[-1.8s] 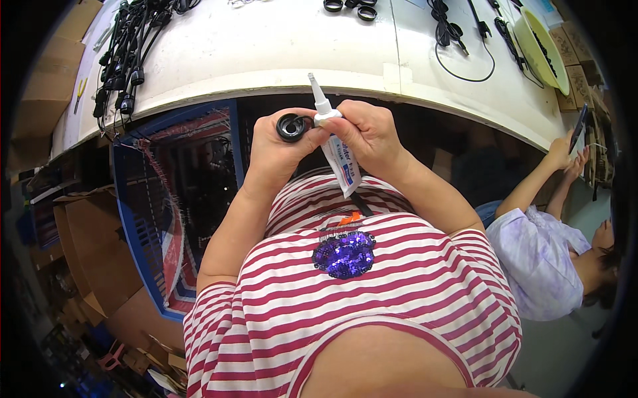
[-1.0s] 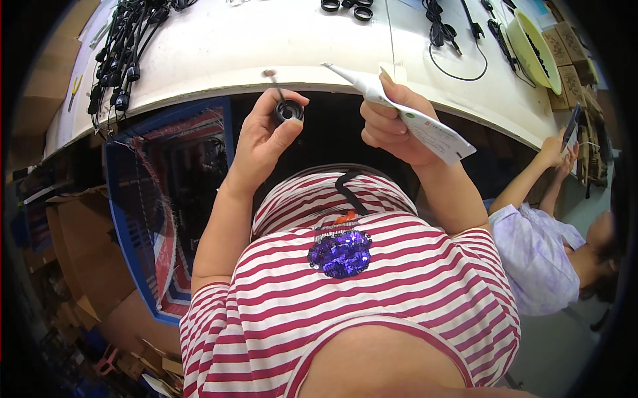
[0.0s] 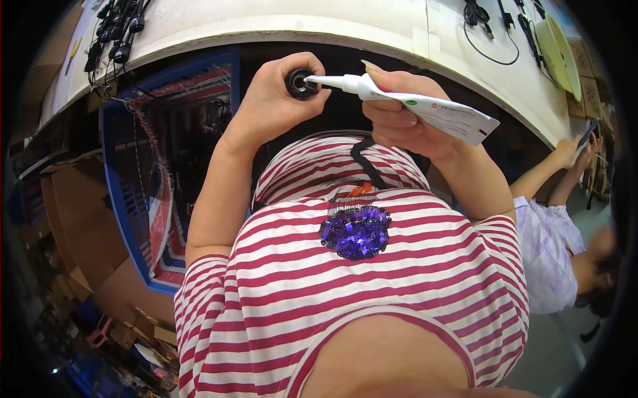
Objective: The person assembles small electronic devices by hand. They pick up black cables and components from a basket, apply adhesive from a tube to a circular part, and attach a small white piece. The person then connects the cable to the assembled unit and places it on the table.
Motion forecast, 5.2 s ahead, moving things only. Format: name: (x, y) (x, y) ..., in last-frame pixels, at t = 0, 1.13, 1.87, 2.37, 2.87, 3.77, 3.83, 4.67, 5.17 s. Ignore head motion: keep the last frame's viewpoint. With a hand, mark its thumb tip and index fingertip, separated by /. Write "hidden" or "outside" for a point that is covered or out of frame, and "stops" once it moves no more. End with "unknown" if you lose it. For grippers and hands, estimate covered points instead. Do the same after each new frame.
white adhesive tube: (419, 105) (420, 68) outside stops
black gooseneck lamp with cable: (301, 85) (295, 68) (292, 55) (293, 68) (314, 68) (273, 24) (275, 26) (287, 55) (272, 61)
left hand: (327, 96)/(315, 89) (326, 85)/(312, 68) (313, 67)/(316, 30) (301, 35)/outside (350, 38)/outside (299, 41)/outside (296, 43)/(297, 5) (313, 71)/(301, 31) (229, 28)/(228, 14)
right hand: (373, 64)/(395, 109) (397, 9)/(380, 30) (376, 51)/(374, 49) (313, 132)/(308, 126) (323, 121)/(320, 117) (334, 108)/(329, 100) (349, 82)/(339, 71) (312, 31)/(311, 13) (307, 103)/(308, 81)

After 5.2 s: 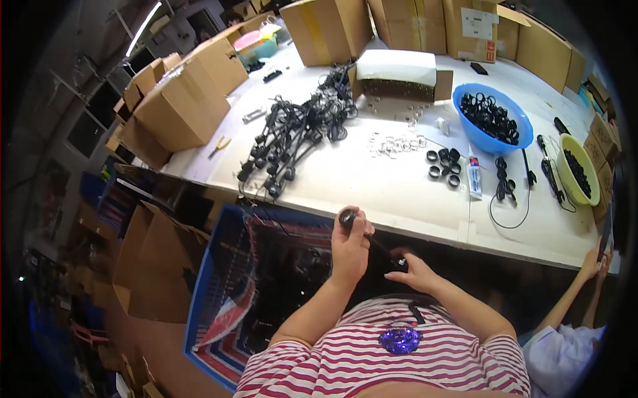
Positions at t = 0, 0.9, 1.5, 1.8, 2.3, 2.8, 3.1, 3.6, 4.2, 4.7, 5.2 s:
black gooseneck lamp with cable: (375, 242) (378, 246) (333, 240) (348, 238) (375, 233) (389, 235) (395, 237) (391, 242) (390, 240) (399, 241) (411, 249)
small clear round lens: hidden hidden (404, 142) (410, 138) (407, 201) (396, 225) (400, 232) (392, 236) (392, 234) hidden hidden
black plastic ring cap: (454, 181) (454, 181) (454, 181) (454, 181) (454, 181) (454, 181) (454, 181) (453, 180) (429, 200) (408, 235) (418, 242)
left hand: (359, 219)/(359, 208) (355, 217)/(362, 196) (322, 243)/(342, 216) (338, 241)/(357, 221) (370, 241)/(386, 229) (387, 239)/(398, 233) (397, 243)/(402, 241) (394, 253)/(402, 242) (392, 247)/(401, 236) (399, 248)/(406, 246) (413, 260)/(418, 247)
right hand: (390, 272)/(393, 256) (398, 280)/(398, 266) (410, 151)/(408, 149) (411, 147)/(409, 147) (410, 201)/(412, 191) (403, 229)/(396, 218) (407, 237)/(397, 226) (454, 185)/(457, 176) (428, 203)/(431, 189) (415, 244)/(403, 225) (419, 253)/(424, 236)

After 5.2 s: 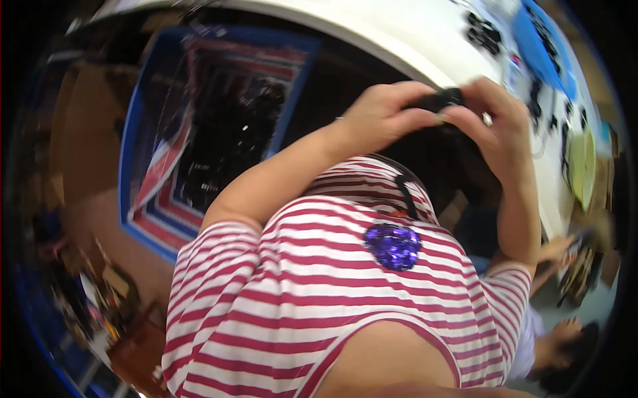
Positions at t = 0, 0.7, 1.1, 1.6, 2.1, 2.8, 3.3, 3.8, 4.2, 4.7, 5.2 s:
black gooseneck lamp with cable: (431, 102) (439, 124) (426, 114) (433, 124) (388, 119) (492, 124) (535, 115) (551, 113) (557, 112) stops
black plastic ring cap: (452, 99) (460, 119) (443, 108) (453, 120) (480, 105) (554, 67) hidden hidden hidden hidden hidden
left hand: (432, 120)/(437, 105) (444, 142)/(443, 122) (438, 133)/(433, 112) (445, 142)/(436, 116) (359, 28)/(385, 36) (389, 39)/(416, 21) (390, 75)/(408, 66) (391, 80)/(394, 63) (370, 56)/(373, 45) outside unknown
right hand: (448, 114)/(460, 96) (463, 131)/(467, 106) (449, 114)/(452, 98) (462, 127)/(462, 117) (386, 165)/(371, 156) (496, 201)/(482, 188) unknown

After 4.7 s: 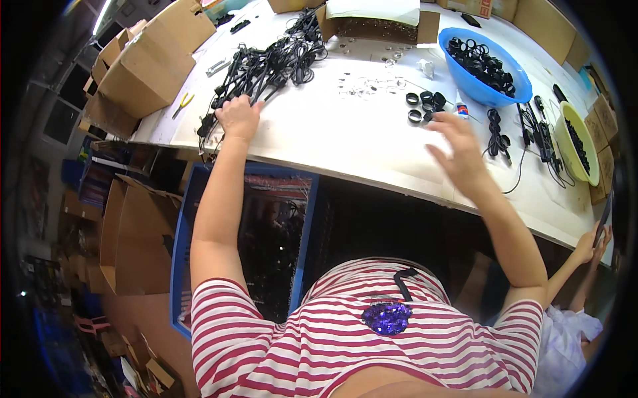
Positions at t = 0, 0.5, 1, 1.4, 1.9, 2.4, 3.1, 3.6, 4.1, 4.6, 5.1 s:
black gooseneck lamp with cable: (244, 94) (217, 51) (297, 109) (365, 172) (366, 211) (351, 202) (388, 229) (383, 211) outside outside (243, 22)
left hand: (259, 103)/(247, 103) (214, 71)/(222, 71) (250, 125)/(256, 119) (263, 185)/(273, 158) (309, 186)/(332, 159) (297, 191)/(316, 158) (402, 238)/(403, 214) (378, 236)/(380, 234) (245, 7)/(262, 8) outside (271, 14)/(267, 15)
right hand: (431, 147)/(433, 129) (397, 141)/(395, 136) (401, 132)/(420, 78) (397, 214)/(397, 222) (385, 249)/(387, 242) (390, 244)/(388, 240) (388, 222)/(389, 211) (408, 168)/(404, 164) (365, 139)/(360, 133) (363, 160)/(356, 151) (363, 153)/(357, 147)

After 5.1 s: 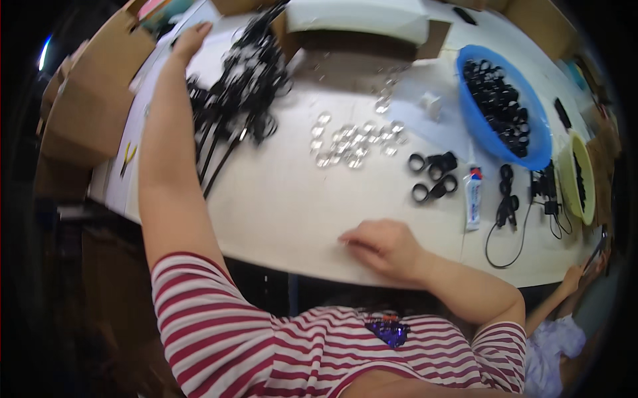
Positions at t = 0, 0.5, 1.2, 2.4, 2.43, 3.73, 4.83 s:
black gooseneck lamp with cable: hidden hidden hidden (164, 145) (164, 145) (143, 118) (165, 122)
left hand: (211, 25)/(208, 25) (175, 142)/(170, 136) (161, 149)/(158, 152) (180, 155)/(180, 153) (180, 154)/(178, 153) (141, 127)/(139, 121) (165, 133)/(172, 119)
right hand: (356, 249)/(348, 241) (352, 230)/(345, 221) (347, 224)/(341, 213) (356, 222)/(351, 213) (356, 223)/(351, 213) (354, 225)/(346, 216) (352, 225)/(346, 216)

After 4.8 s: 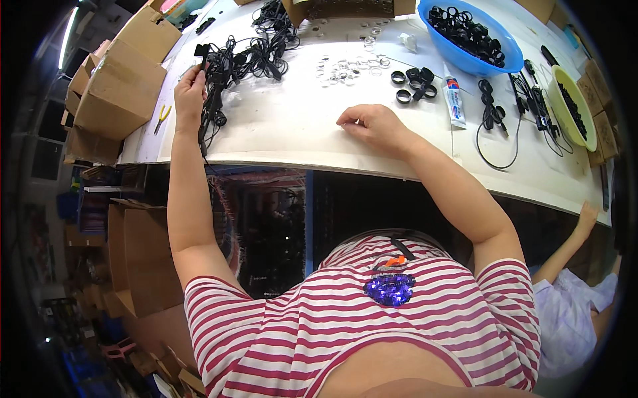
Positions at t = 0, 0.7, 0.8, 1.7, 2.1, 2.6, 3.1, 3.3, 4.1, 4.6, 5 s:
black gooseneck lamp with cable: (203, 66) (252, 125) (268, 130) (320, 109) (316, 110) (309, 106) (301, 110) (307, 109) (300, 111) stops
black gooseneck lamp with cable: hidden hidden hidden hidden (200, 99) (200, 99) (194, 107) (184, 94) (169, 82) (222, 89) (238, 34)
black gooseneck lamp with cable: hidden hidden hidden hidden hidden hidden hidden (203, 106) (203, 106) (209, 99) (214, 93)
left hand: (203, 72)/(209, 64) (262, 121)/(260, 112) (274, 124)/(270, 112) (221, 66)/(219, 61) (185, 78)/(182, 76) (194, 108)/(192, 111) (195, 111)/(194, 116) (182, 104)/(184, 107) (172, 111)/(171, 103) (195, 116)/(196, 108) (216, 105)/(208, 96)
right hand: (349, 128)/(344, 123) (342, 128)/(340, 124) (328, 130)/(327, 128) (307, 105)/(299, 112) (307, 106)/(299, 113) (307, 108)/(299, 115) (301, 107)/(292, 116) (304, 106)/(296, 114) (235, 82)/(244, 75) (232, 77)/(226, 88) (239, 33)/(236, 51)

